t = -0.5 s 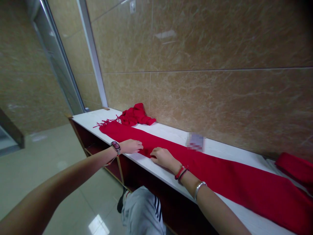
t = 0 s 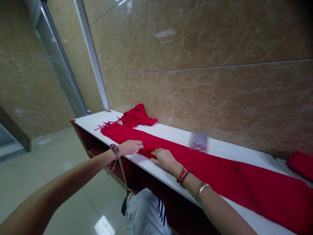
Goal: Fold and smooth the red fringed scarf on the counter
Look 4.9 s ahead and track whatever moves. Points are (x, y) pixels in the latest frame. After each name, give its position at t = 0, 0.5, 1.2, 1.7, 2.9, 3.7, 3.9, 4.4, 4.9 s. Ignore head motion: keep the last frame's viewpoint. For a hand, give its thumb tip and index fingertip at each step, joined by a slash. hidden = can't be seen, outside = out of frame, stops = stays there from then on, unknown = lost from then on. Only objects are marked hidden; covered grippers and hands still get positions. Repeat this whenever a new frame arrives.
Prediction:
red fringed scarf: (160, 145) (160, 145) (160, 147) (160, 147) (158, 146) (157, 151) (158, 150) (158, 150) (160, 150)
right hand: (152, 159)/(152, 157) (151, 159)/(153, 157) (151, 161)/(152, 162) (151, 161)/(148, 159) (150, 158)/(149, 160) (155, 147)/(148, 146) (157, 144)/(152, 141) (151, 137)/(153, 137) (151, 139)/(153, 139)

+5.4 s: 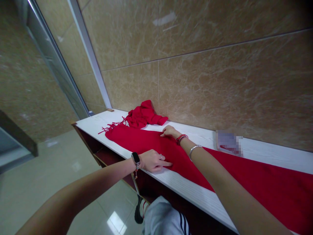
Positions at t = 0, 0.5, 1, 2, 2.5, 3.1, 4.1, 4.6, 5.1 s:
red fringed scarf: (178, 155) (179, 156) (177, 155) (171, 153) (179, 155) (183, 155) (185, 153) (190, 156) (193, 158)
left hand: (162, 167)/(171, 165) (163, 167)/(172, 164) (163, 168)/(172, 165) (162, 151)/(165, 143) (167, 145)/(169, 138) (193, 153)/(192, 144) unknown
right hand: (160, 137)/(162, 137) (175, 143)/(175, 142) (171, 141)/(173, 140) (176, 159)/(174, 148) (209, 163)/(208, 153) (256, 173)/(252, 162) outside (247, 195)/(237, 174) outside/(293, 205)

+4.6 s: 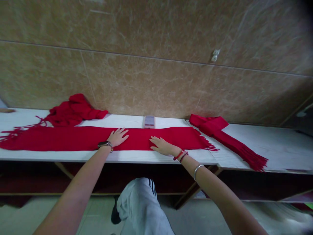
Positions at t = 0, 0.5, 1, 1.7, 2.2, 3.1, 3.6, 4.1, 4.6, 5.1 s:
left hand: (127, 136)/(128, 130) (150, 151)/(154, 146) (155, 145)/(157, 143) (154, 141)/(155, 142) (156, 145)/(157, 145) (165, 153)/(167, 150) (163, 154)/(168, 150) stops
right hand: (152, 147)/(150, 139) (174, 146)/(167, 143) (173, 142)/(170, 141) (170, 143)/(170, 141) (171, 142)/(169, 144) (173, 144)/(166, 144) (170, 138)/(163, 140) (168, 135)/(161, 136) (165, 132)/(158, 132) (159, 135)/(155, 131)

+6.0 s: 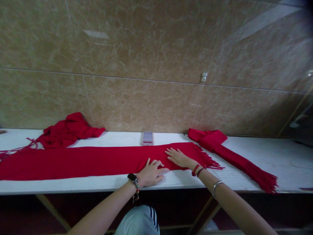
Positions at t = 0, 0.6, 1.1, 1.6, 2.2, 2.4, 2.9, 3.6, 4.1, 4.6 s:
left hand: (164, 178)/(169, 171) (145, 157)/(145, 150) (125, 156)/(126, 150) (125, 156)/(126, 150) (125, 156)/(126, 150) (125, 156)/(126, 150) (141, 166)/(143, 165) (144, 172)/(151, 169) (147, 173)/(152, 169) (148, 175)/(150, 169)
right hand: (170, 155)/(166, 149) (186, 153)/(182, 147) (178, 153)/(175, 148) (159, 165)/(150, 162) (159, 161)/(158, 160) (159, 162)/(158, 162) (160, 161)/(159, 162) (163, 170)/(157, 169) (160, 163)/(154, 164) (157, 162)/(151, 161)

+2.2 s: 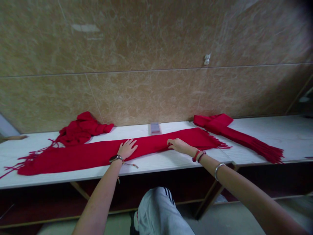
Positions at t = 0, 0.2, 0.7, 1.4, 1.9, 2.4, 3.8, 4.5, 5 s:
left hand: (137, 146)/(136, 141) (136, 146)/(136, 141) (153, 152)/(155, 152) (157, 156)/(163, 154) (159, 157)/(163, 154) (160, 159)/(162, 154) (160, 159)/(162, 153) (153, 148)/(152, 141) (151, 144)/(150, 138)
right hand: (169, 147)/(167, 146) (168, 147)/(168, 148) (170, 147)/(169, 147) (173, 153)/(168, 153) (170, 148)/(164, 149) (167, 147)/(161, 148) (182, 134)/(180, 130) (168, 149)/(164, 142) (163, 148)/(160, 142)

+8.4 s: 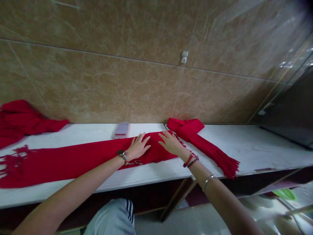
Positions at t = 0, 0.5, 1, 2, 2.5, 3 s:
red fringed scarf: (112, 155) (117, 155) (113, 158) (119, 158) stops
left hand: (150, 146)/(150, 137) (119, 161)/(123, 152) unknown
right hand: (161, 143)/(160, 135) (163, 150)/(159, 145) (105, 159)/(104, 149) (108, 159)/(106, 154) stops

